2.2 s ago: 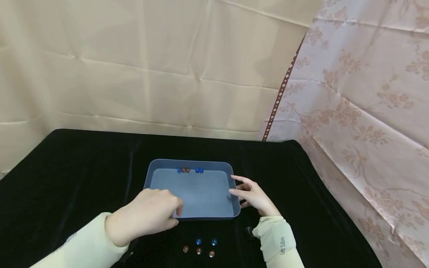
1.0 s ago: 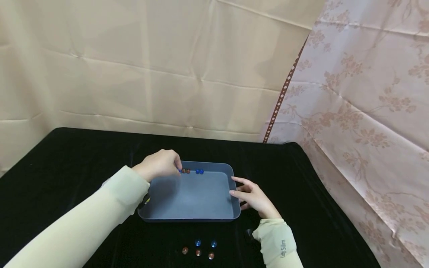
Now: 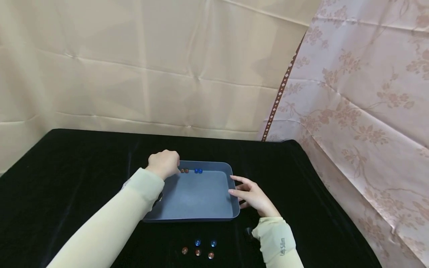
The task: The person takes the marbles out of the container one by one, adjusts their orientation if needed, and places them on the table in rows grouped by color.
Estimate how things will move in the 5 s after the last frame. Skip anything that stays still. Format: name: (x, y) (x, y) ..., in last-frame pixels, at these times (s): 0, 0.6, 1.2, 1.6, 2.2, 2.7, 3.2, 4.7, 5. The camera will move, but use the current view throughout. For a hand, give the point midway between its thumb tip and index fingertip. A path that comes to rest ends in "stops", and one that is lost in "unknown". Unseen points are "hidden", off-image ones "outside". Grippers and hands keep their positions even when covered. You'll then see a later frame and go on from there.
blue glass marble: (178, 171) (178, 171) (179, 171) (179, 171) (178, 171) (182, 171) (191, 180) (192, 199) (191, 203)
left hand: (180, 170) (181, 173) (180, 175) (178, 177) (178, 175) (184, 172) (193, 182) (194, 202) (194, 207)

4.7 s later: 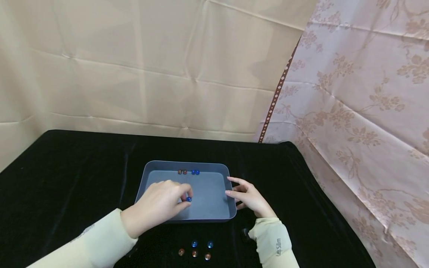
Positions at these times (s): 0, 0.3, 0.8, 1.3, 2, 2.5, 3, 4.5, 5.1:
blue glass marble: (189, 199) (188, 203) (188, 213) (186, 230) (183, 237) (182, 239) stops
left hand: (191, 202) (192, 207) (192, 218) (189, 233) (185, 240) (185, 243) (185, 244) (184, 244) (183, 237)

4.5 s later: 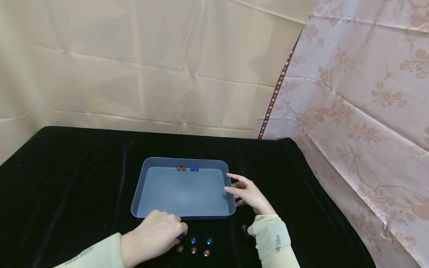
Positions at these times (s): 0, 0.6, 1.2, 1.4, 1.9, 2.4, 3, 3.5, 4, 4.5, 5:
left hand: (183, 241) (182, 234) (185, 213) (186, 205) (182, 186) (183, 174) (183, 170) (182, 170) (178, 171) (181, 170) (182, 172)

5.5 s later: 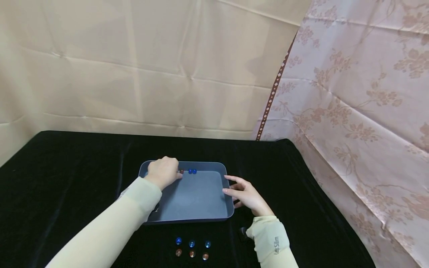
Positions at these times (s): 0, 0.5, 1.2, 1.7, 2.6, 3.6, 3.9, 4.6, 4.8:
amber glass marble: (179, 171) (179, 169) (177, 172) (179, 177) (176, 190) (169, 214) (167, 221) (170, 242) (168, 247)
left hand: (181, 176) (181, 174) (181, 174) (183, 179) (180, 193) (173, 216) (172, 224) (175, 247) (173, 251)

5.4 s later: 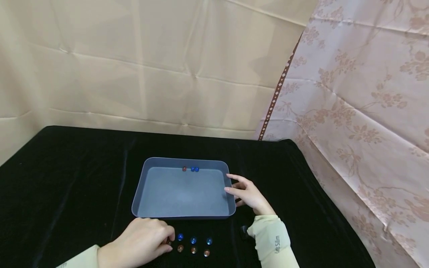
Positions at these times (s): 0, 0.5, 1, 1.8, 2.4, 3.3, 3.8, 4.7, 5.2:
left hand: (174, 248) (173, 248) (172, 249) (175, 241) (182, 220) (186, 194) (187, 180) (186, 167) (186, 168)

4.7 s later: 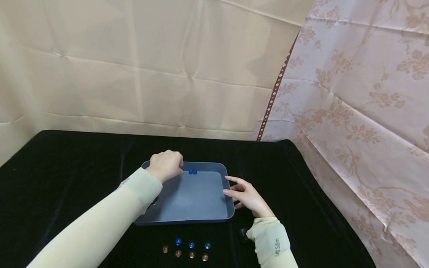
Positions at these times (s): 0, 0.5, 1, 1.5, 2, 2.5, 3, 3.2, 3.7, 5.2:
amber glass marble: hidden hidden (183, 170) (183, 171) (184, 170) (184, 169) (188, 163) (186, 163) (188, 165) (177, 195)
left hand: (183, 169) (184, 171) (184, 172) (185, 174) (184, 174) (187, 171) (191, 165) (189, 164) (192, 167) (181, 198)

